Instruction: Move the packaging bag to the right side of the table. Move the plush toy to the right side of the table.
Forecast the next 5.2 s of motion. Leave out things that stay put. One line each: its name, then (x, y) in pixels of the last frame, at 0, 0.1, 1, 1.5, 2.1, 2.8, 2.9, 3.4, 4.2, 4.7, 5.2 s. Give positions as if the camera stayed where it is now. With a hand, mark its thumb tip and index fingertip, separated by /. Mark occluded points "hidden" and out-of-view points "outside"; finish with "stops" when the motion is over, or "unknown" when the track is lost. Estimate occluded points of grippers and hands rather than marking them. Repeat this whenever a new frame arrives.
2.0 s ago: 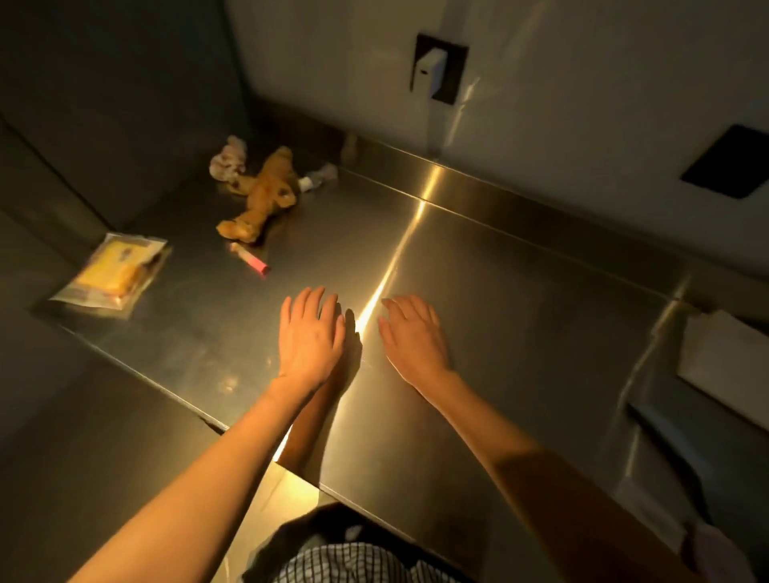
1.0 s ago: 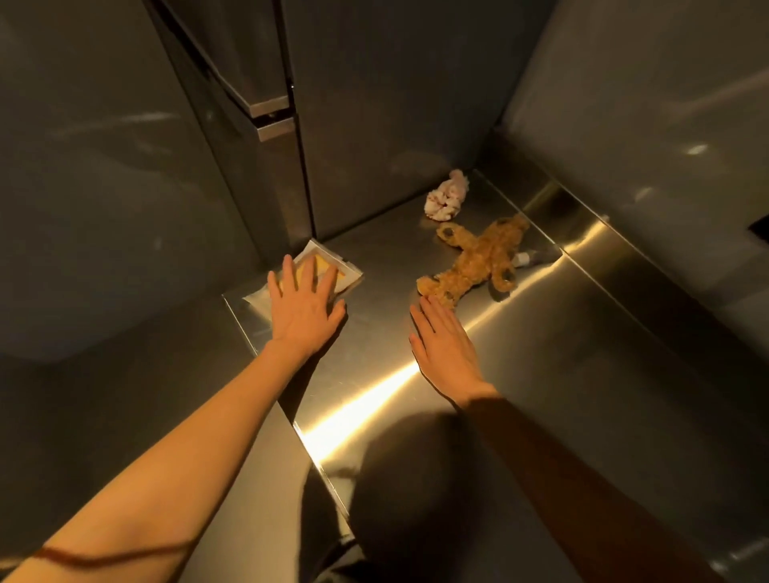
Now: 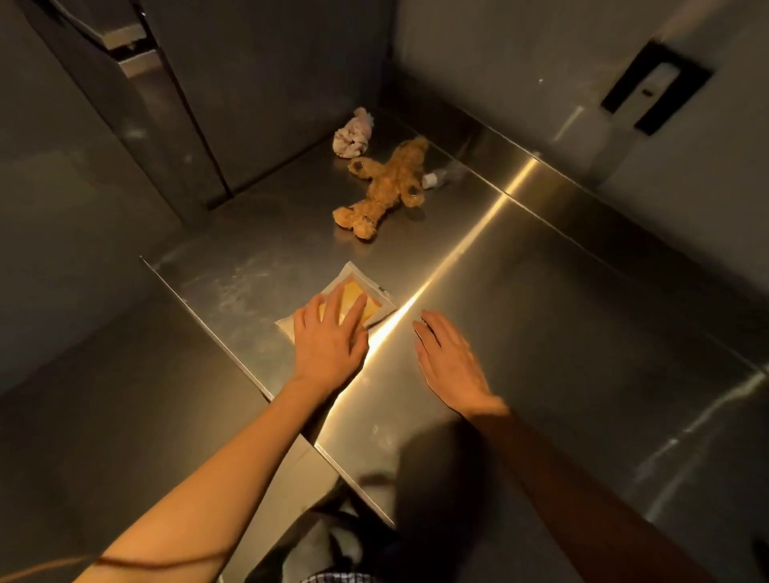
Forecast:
clear packaging bag with yellow contents: (341, 310) (363, 325) (632, 532) outside outside outside stops
brown plush teddy bear: (386, 187) (386, 187) (386, 187) (386, 187) (386, 187) (386, 187) (386, 187) (386, 187) (396, 168) (397, 174) (410, 228)
small clear bottle with white cap: (440, 178) (440, 178) (440, 178) (440, 178) (440, 178) (440, 178) (440, 178) (440, 178) (440, 178) (441, 190) (469, 249)
left hand: (364, 329)/(358, 302) (386, 345)/(379, 319) (655, 581)/(644, 521) outside outside (590, 434)/(565, 389) (548, 410)/(524, 362) (410, 271)/(396, 239) (412, 170)/(403, 151) (414, 177)/(408, 154) (425, 237)/(423, 211)
right hand: (421, 345)/(420, 329) (443, 366)/(442, 348) outside/(708, 569) outside outside (660, 462)/(655, 436) (620, 434)/(617, 411) (466, 278)/(469, 257) (438, 179)/(442, 165) (434, 187)/(442, 184) (462, 250)/(468, 246)

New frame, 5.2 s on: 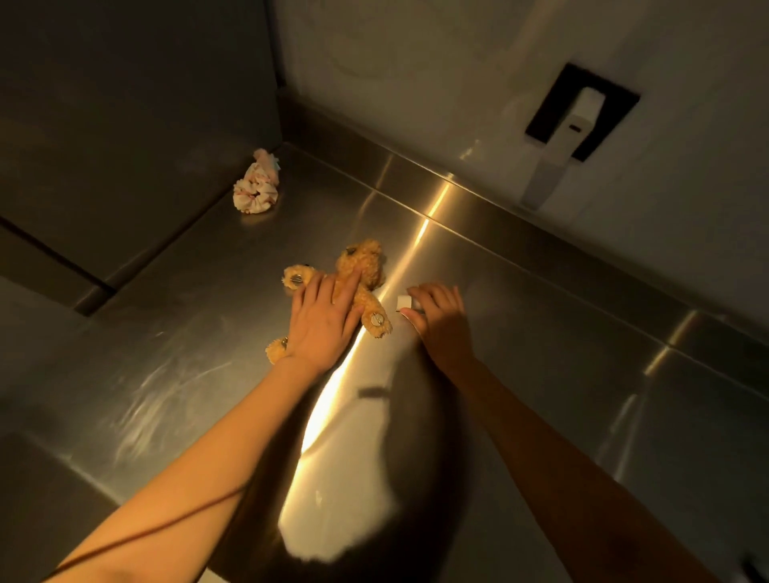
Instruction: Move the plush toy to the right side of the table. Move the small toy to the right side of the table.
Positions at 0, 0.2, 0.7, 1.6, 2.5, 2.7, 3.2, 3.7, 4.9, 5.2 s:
brown plush teddy bear: (341, 293) (355, 323) (414, 412) (644, 569) outside outside stops
small clear bottle with white cap: (412, 302) (430, 335) (487, 438) outside hidden hidden hidden hidden hidden hidden
left hand: (359, 304)/(352, 271) (373, 336)/(366, 300) (442, 438)/(434, 390) outside/(699, 571) outside/(722, 571) outside/(663, 538) (449, 452)/(422, 412) (236, 304)/(218, 280) (236, 213)/(220, 196) (225, 213)/(213, 201)
right hand: (404, 306)/(411, 296) (421, 340)/(429, 328) (483, 446)/(487, 421) outside outside outside/(752, 572) (536, 460)/(520, 420) (326, 273)/(329, 245) (253, 168)/(271, 159) (244, 186)/(255, 172)

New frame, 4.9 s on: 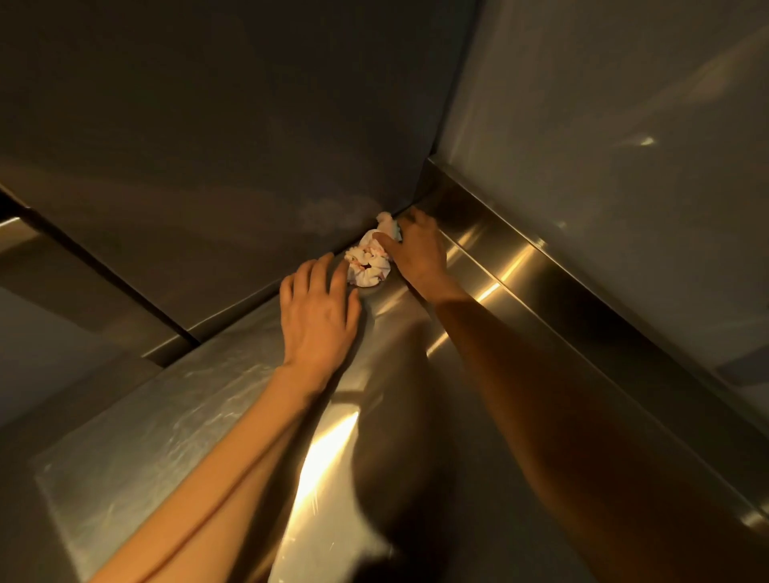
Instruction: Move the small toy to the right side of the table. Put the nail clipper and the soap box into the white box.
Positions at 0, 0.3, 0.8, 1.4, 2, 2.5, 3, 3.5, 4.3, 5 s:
pale pink ruffled scrunchie toy: (373, 254) (366, 265) (384, 299) outside outside hidden outside outside stops
left hand: (351, 290)/(338, 264) (340, 289)/(329, 268) (313, 308)/(304, 280) outside/(437, 519) outside unknown
right hand: (376, 233)/(395, 224) (362, 252)/(377, 238) (381, 295)/(393, 268) outside unknown

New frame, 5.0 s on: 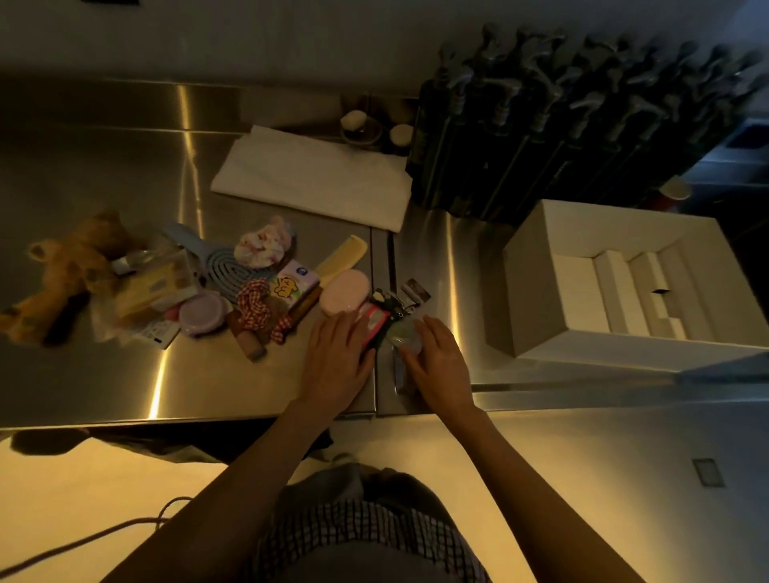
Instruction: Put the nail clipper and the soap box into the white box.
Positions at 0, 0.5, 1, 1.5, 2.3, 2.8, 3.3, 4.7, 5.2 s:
small red packet: (371, 321) (371, 321) (368, 326) (368, 330) (549, 239) (593, 280) (580, 297) stops
small clear case with green contents: (405, 334) (405, 334) (408, 343) (414, 343) (647, 245) (697, 282) (612, 265) (558, 259) (558, 259)
dark green keychain with strap and metal clipper: (395, 303) (395, 303) (395, 303) (395, 303) (395, 303) (395, 303) (395, 303) (395, 303) (380, 312)
left hand: (370, 349)/(363, 320) (358, 353)/(350, 330) (367, 345)/(347, 326) (366, 351)/(349, 321) (587, 258)/(561, 216) (654, 291)/(636, 256) (637, 265)/(601, 239) (363, 310)/(354, 287) (366, 300)/(339, 280)
right hand: (400, 347)/(417, 317) (393, 348)/(405, 322) (398, 360)/(414, 340) (403, 353)/(420, 330) (659, 252)/(670, 224) (722, 289)/(728, 266) (644, 271)/(646, 248) (405, 290)/(404, 270) (375, 305)/(382, 285)

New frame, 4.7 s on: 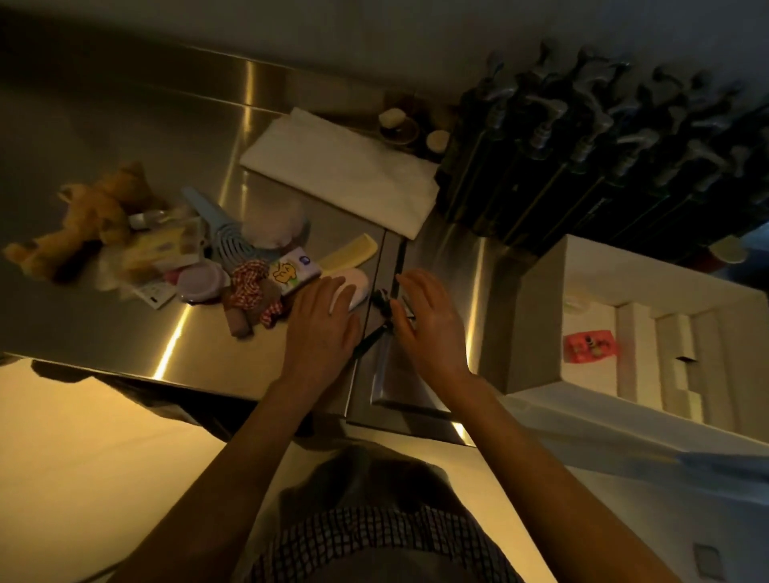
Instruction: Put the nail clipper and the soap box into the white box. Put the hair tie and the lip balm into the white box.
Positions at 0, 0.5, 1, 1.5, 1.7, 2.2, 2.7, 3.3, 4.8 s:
round pink soap box: (350, 288) (347, 288) (352, 289) (371, 265) (393, 240) (583, 174) (693, 290) (618, 351) (611, 341)
dark green keychain with strap and metal clipper: (384, 313) (374, 318) (381, 317) (402, 291) (425, 261) (687, 221) outside (698, 357) (624, 363)
left hand: (351, 312)/(347, 287) (362, 302)/(340, 276) (362, 309)/(345, 273) (386, 279)/(360, 239) (414, 255)/(384, 209) (626, 200)/(572, 122) (733, 327)/(719, 256) (664, 339)/(652, 300) (461, 373)/(439, 342)
right hand: (396, 302)/(401, 280) (369, 309)/(382, 291) (379, 303)/(387, 291) (403, 285)/(413, 268) (427, 256)/(441, 235) (768, 181)/outside outside (757, 353)/outside (512, 386)/(499, 349)

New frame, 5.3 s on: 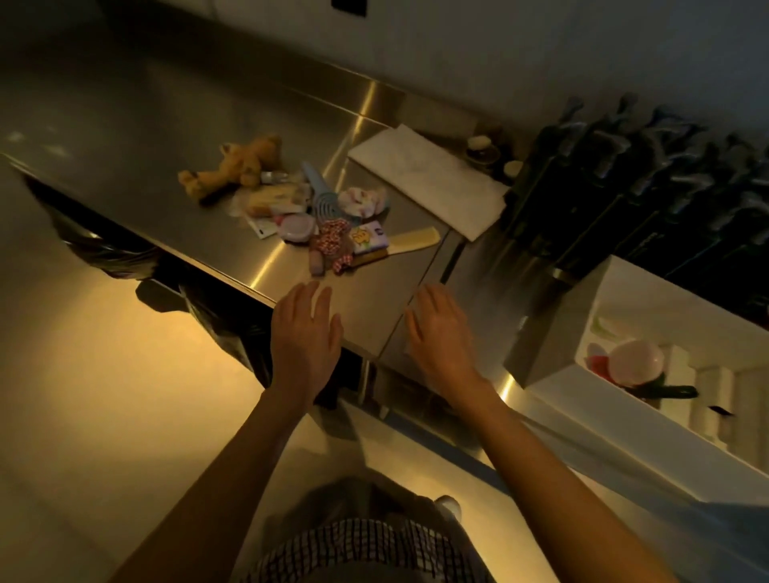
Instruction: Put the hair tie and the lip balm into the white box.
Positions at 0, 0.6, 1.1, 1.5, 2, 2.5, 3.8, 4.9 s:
red checkered hair scrunchie: (335, 243) (335, 243) (335, 243) (336, 241) (337, 239) (354, 198) outside hidden
brown lip balm tube: (316, 260) (316, 260) (316, 260) (316, 261) (304, 252) (312, 213) (694, 351) hidden
left hand: (334, 312)/(324, 292) (317, 266)/(307, 245) (326, 268)/(311, 236) (320, 275)/(319, 236) (308, 263)/(305, 229) (317, 223)/(310, 187) (705, 381)/(709, 315) (567, 268)/(544, 246)
right hand: (410, 308)/(417, 293) (383, 256)/(390, 246) (339, 258)/(349, 233) (333, 255)/(350, 235) (334, 260)/(349, 242) (351, 223)/(369, 208) outside (639, 283)/(647, 253)

